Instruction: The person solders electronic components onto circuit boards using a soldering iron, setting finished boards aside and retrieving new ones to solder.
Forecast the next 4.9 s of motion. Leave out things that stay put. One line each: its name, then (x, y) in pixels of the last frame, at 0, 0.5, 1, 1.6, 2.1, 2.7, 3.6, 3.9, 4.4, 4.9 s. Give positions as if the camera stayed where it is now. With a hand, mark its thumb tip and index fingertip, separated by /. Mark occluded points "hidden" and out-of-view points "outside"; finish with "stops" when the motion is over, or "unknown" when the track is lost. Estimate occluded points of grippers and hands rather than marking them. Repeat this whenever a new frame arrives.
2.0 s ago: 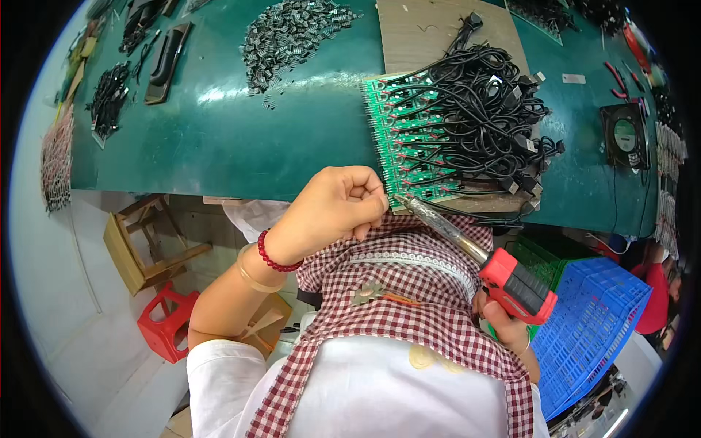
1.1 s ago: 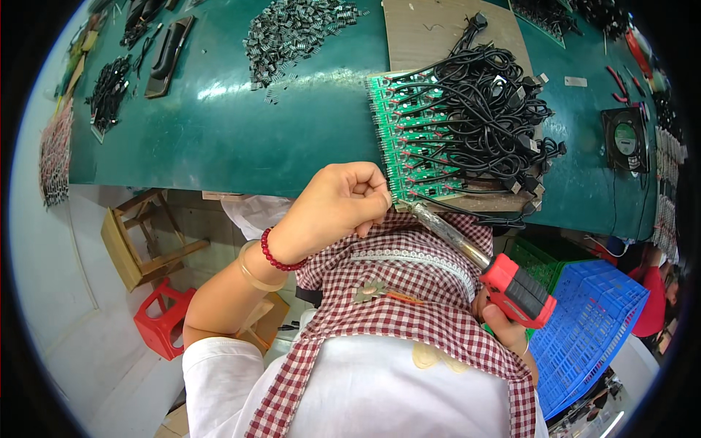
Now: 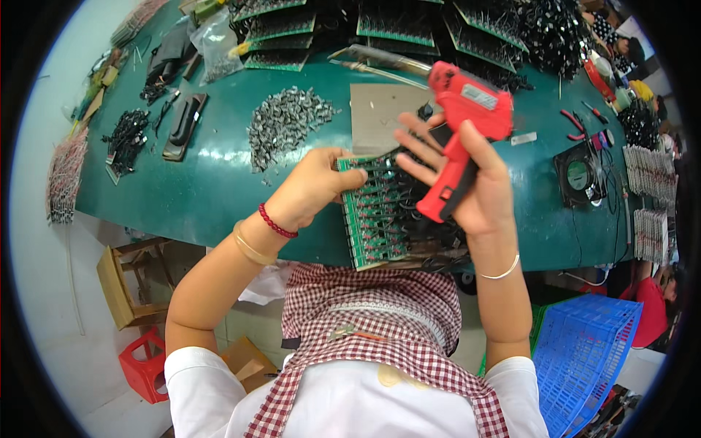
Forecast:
red soldering gun: (462, 101) (446, 100) (442, 105) (545, 128) (558, 178) (536, 165) (464, 159) (457, 162) (450, 211) (429, 219)
stack of green circuit boards with black cables: (375, 211) (374, 208) (371, 208) (431, 201) (110, 87) hidden hidden hidden hidden hidden
green circuit board with black USB cables: hidden hidden hidden (378, 219) (378, 219) (378, 219) (377, 205) (368, 214) (363, 205) (363, 205)
small black pin component: hidden hidden hidden hidden hidden hidden hidden (358, 223) (402, 271) (391, 274)
left hand: (366, 174)/(362, 170) (357, 171)/(364, 168) (351, 169)/(360, 164) (389, 93)/(436, 129) (86, 72)/(112, 54) (296, 145)/(294, 139) (350, 204)/(345, 197) (358, 225)/(352, 217) (402, 277)/(387, 261) (382, 275)/(379, 268)
right hand: (469, 125)/(437, 119) (450, 118)/(424, 115) (446, 117)/(422, 116) (557, 150)/(534, 128) (562, 198)/(550, 180) (543, 192)/(521, 177) (459, 192)/(442, 178) (442, 201)/(429, 186) (404, 262)/(416, 228) (396, 260)/(400, 250)

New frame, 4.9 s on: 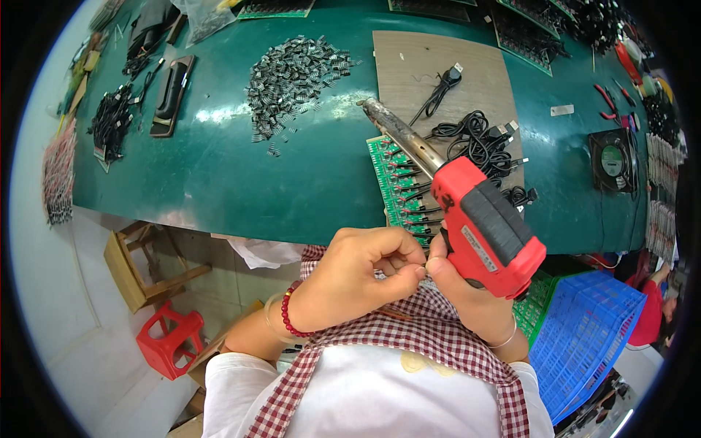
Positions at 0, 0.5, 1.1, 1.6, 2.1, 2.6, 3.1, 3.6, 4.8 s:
red soldering gun: (474, 210) (518, 191) (501, 211) (497, 216) (498, 209) (503, 216) (504, 217) (527, 211) (488, 187)
small black pin component: (425, 266) (374, 176) (374, 153) (372, 154) (374, 154) (374, 154) (377, 153) (376, 151) hidden
left hand: (417, 272)/(414, 264) (369, 175)/(368, 180) (366, 154)/(366, 161) (365, 156)/(365, 162) (367, 154)/(367, 161) (369, 153)/(366, 161) (369, 151)/(368, 160) (318, 108)/(311, 102) (424, 246)/(418, 243)
right hand: (435, 257)/(440, 246) (469, 244)/(483, 200) (487, 252)/(480, 228) (479, 254)/(478, 230) (482, 248)/(478, 229) (488, 253)/(482, 239) (490, 255)/(484, 234) (509, 250)/(496, 221) (439, 239)/(437, 229)

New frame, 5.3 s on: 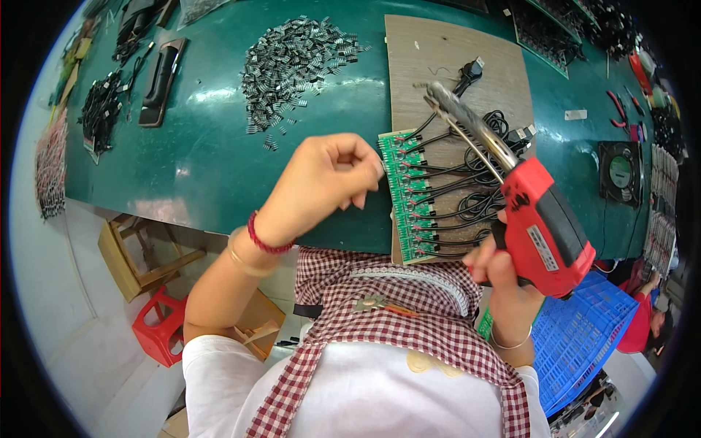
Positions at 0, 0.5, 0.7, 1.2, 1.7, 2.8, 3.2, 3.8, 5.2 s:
red soldering gun: (537, 212) (516, 234) (507, 234) (510, 234) (511, 245) (534, 243) (548, 242) (563, 238) (496, 208)
left hand: (379, 176)/(380, 178) (378, 158)/(374, 167) stops
right hand: (483, 257)/(495, 215) (494, 272)/(491, 244) (483, 272)/(485, 244) (484, 273)/(485, 246) (484, 279)/(485, 255) (509, 278)/(503, 250) (524, 277)/(512, 249) (537, 272)/(524, 241) (447, 261)/(447, 242)

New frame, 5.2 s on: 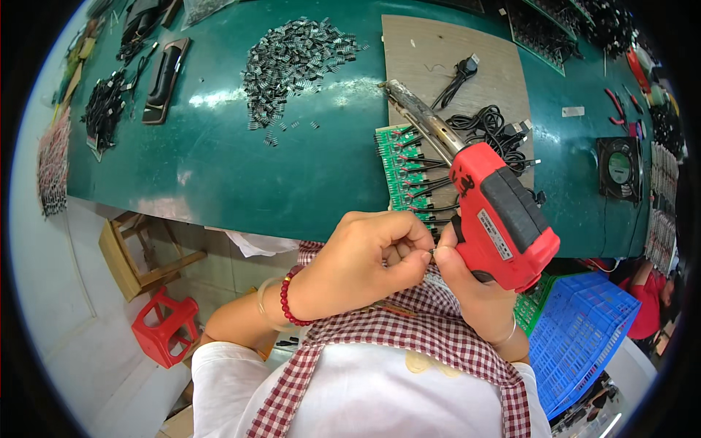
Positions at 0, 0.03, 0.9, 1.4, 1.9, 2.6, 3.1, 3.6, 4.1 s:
red soldering gun: (491, 199) (490, 199) (509, 240) (505, 245) (507, 246) (531, 243) (551, 227) (503, 223) (478, 226)
small black pin component: (433, 253) (432, 253) (383, 164) (383, 165) (384, 164) (383, 165) hidden hidden hidden
left hand: (420, 255)/(421, 253) (420, 254)/(421, 252) (378, 167)/(373, 173) (378, 166)/(372, 174) (377, 167)/(373, 173) (313, 128)/(304, 122) (364, 169)/(367, 160) (432, 266)/(432, 253) (413, 266)/(413, 262)
right hand: (444, 253)/(443, 234) (444, 252)/(444, 233) (486, 279)/(484, 251) (478, 281)/(482, 252) (480, 280)/(483, 252) (508, 277)/(500, 248) (502, 266)/(507, 227) (441, 268)/(445, 254) (431, 272)/(436, 245)

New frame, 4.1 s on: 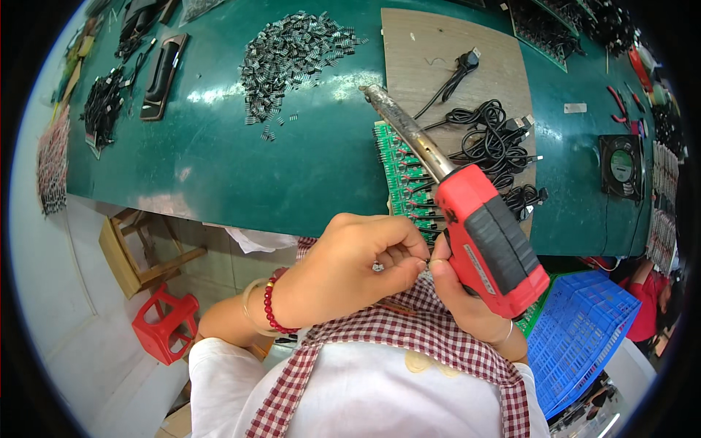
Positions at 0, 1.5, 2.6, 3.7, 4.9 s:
red soldering gun: (480, 222) (512, 253) (518, 256) (521, 254) (502, 227)
small black pin component: (427, 262) (387, 171) (385, 170) hidden hidden
left hand: (413, 262)/(413, 258) (377, 177)/(374, 182) (358, 164)/(351, 162) (294, 134)/(291, 134) (432, 267)/(431, 256)
right hand: (432, 268)/(437, 242) (479, 289)/(483, 260) (488, 289)/(491, 260) (486, 287)/(490, 260) (444, 265)/(452, 250)

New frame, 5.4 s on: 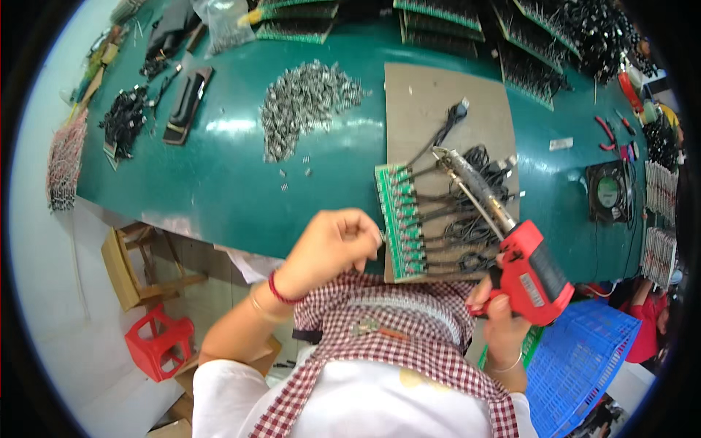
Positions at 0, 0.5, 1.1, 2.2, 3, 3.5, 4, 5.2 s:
red soldering gun: (528, 261) (507, 286) (492, 288) (493, 292) (502, 292) (491, 262) (469, 263) (490, 300)
small black pin component: hidden hidden hidden hidden hidden (430, 295) (418, 297) (386, 233)
left hand: (379, 242)/(377, 247) (379, 228)/(377, 234) (381, 224)/(375, 231) (380, 224)/(375, 230) (310, 170)/(302, 164) (418, 288)/(415, 279) (411, 298)/(409, 293) (382, 233)/(378, 239)
right hand: (490, 299)/(496, 259) (485, 320)/(484, 292) (466, 322)/(467, 304) (467, 324)/(468, 297) (474, 324)/(476, 298) (442, 302)/(452, 282) (424, 300)/(427, 286) (462, 329)/(466, 324)

